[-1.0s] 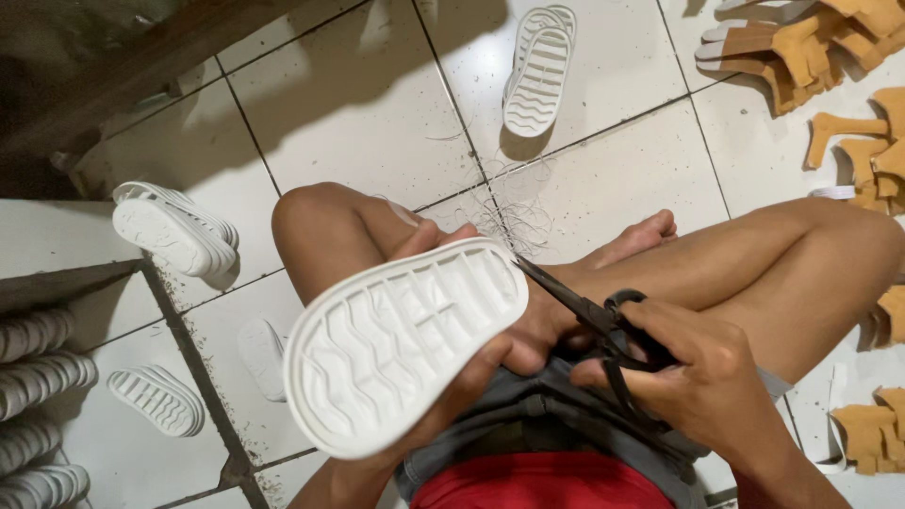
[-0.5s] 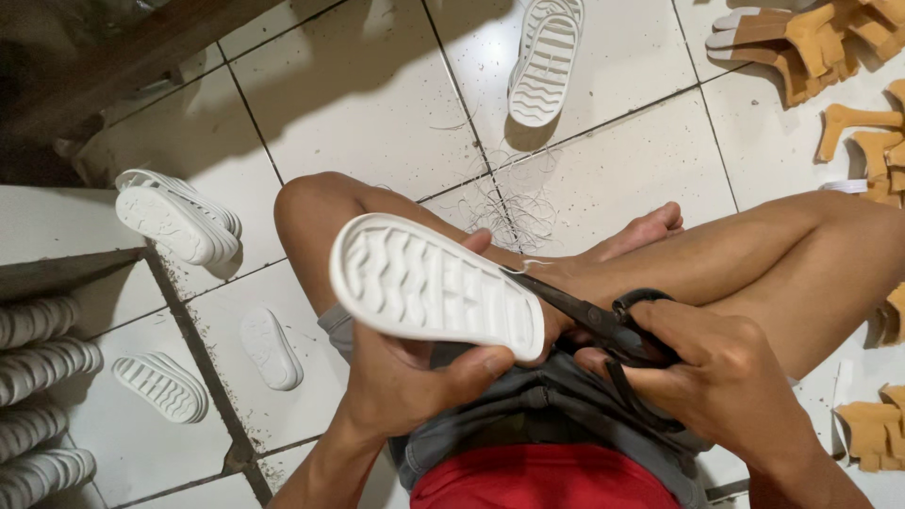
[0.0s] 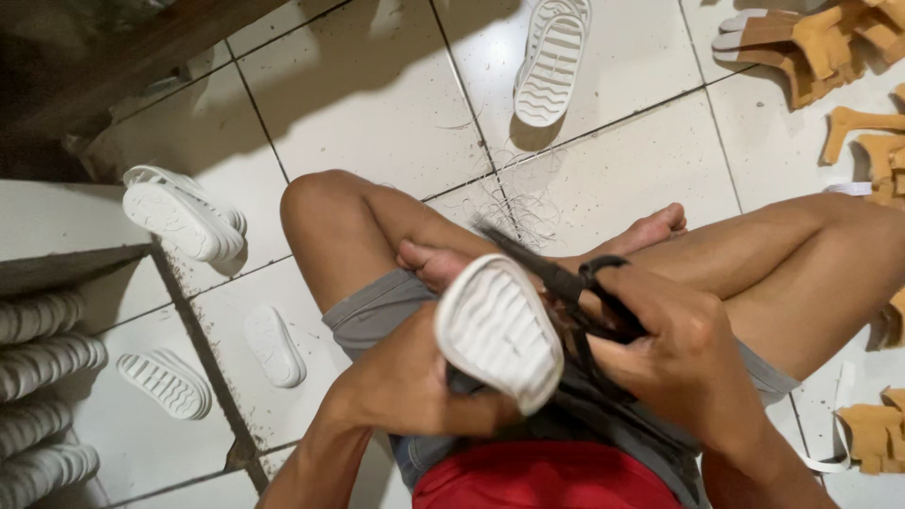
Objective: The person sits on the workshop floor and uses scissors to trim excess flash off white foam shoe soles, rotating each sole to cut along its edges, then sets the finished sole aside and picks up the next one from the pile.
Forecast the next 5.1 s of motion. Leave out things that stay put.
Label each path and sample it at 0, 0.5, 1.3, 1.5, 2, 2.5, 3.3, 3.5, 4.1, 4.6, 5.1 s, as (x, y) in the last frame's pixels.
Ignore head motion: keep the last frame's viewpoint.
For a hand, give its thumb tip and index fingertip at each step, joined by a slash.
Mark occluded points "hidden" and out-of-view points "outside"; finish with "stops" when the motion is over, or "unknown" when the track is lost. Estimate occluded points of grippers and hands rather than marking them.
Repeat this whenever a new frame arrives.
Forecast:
black scissors: (568, 288) (575, 268) (477, 243) (491, 253) (507, 281) (607, 310) (585, 292) (586, 293) (603, 310) (611, 323) (611, 259)
white foam shoe sole: (499, 332) (493, 264) (551, 74) stops
white foam shoe sole: (161, 385) (161, 385) (161, 385) (146, 381) (249, 283) (443, 262) (529, 325) (524, 353) (508, 401) (461, 403) (484, 330)
left hand: (507, 410)/(547, 321) (473, 260)/(469, 222) (206, 356)/(169, 360) (160, 359)/(102, 379) (205, 291)/(186, 247) (347, 250)/(359, 174) (484, 311)/(475, 228) (470, 316)/(482, 242) (451, 303)/(513, 301) (466, 281)/(516, 318) (559, 367)/(554, 309)
right hand: (585, 324)/(606, 293) (546, 304)/(538, 283) (467, 276)/(468, 273) (481, 286)/(481, 281) (497, 310)/(500, 309) (592, 361)/(602, 305) (597, 320)/(614, 295) (602, 318)/(623, 301) (596, 343)/(642, 319) (603, 359)/(638, 327) (584, 299)/(564, 308)

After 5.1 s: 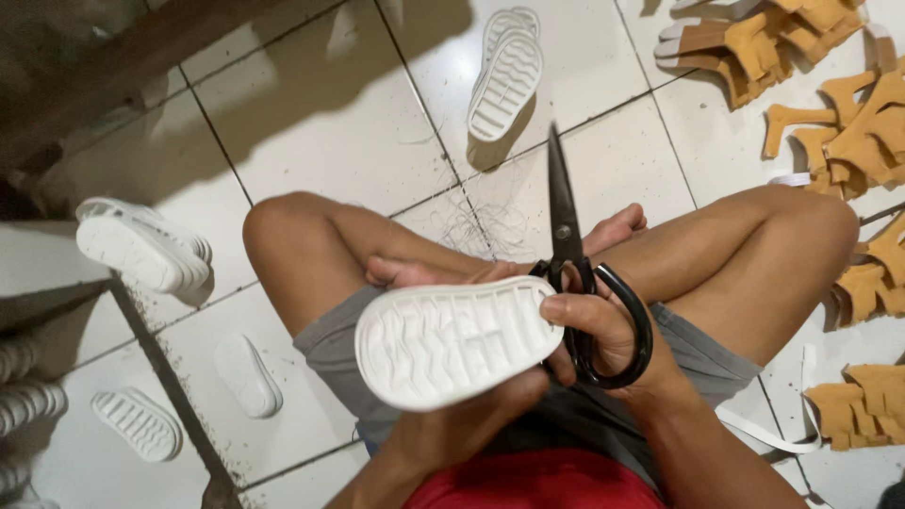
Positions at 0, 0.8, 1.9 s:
black scissors: (571, 262) (577, 326) (560, 270)
white foam shoe sole: (455, 341) (385, 322) (459, 299)
left hand: (529, 372)/(521, 314) (488, 364)/(457, 290) (499, 381)/(499, 266)
right hand: (548, 303)/(530, 313) (567, 372)/(598, 337) (535, 318)/(531, 304)

